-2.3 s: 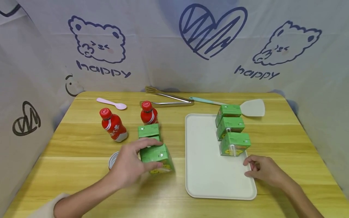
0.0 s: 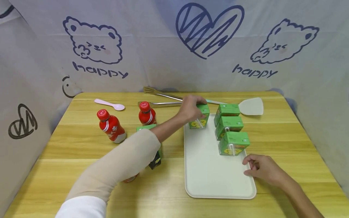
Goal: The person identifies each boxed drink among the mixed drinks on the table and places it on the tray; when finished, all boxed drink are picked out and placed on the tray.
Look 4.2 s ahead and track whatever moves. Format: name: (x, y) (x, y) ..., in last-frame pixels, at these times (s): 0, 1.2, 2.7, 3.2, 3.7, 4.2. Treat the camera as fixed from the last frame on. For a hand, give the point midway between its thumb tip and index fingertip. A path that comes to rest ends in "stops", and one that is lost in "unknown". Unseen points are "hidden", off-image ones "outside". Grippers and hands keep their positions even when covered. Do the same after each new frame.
left hand: (204, 110) (204, 107) (143, 130) stops

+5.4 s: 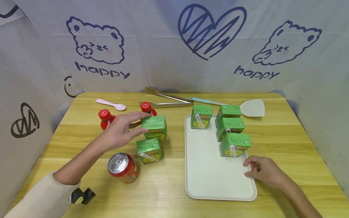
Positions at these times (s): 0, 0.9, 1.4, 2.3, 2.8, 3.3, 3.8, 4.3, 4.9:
green drink carton: (155, 128) (186, 127) (201, 131) (205, 131) stops
left hand: (150, 123) (181, 120) (197, 123) (201, 123) (196, 120) (173, 127) (152, 142) stops

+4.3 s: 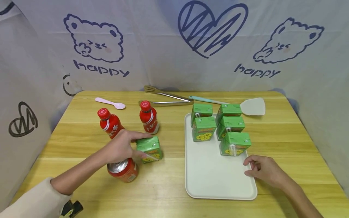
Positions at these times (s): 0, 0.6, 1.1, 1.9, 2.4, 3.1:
green drink carton: (150, 150) (151, 149) (159, 149) (178, 154) (193, 150) (207, 147)
left hand: (150, 145) (152, 144) (158, 143) (178, 147) (193, 144) (206, 141)

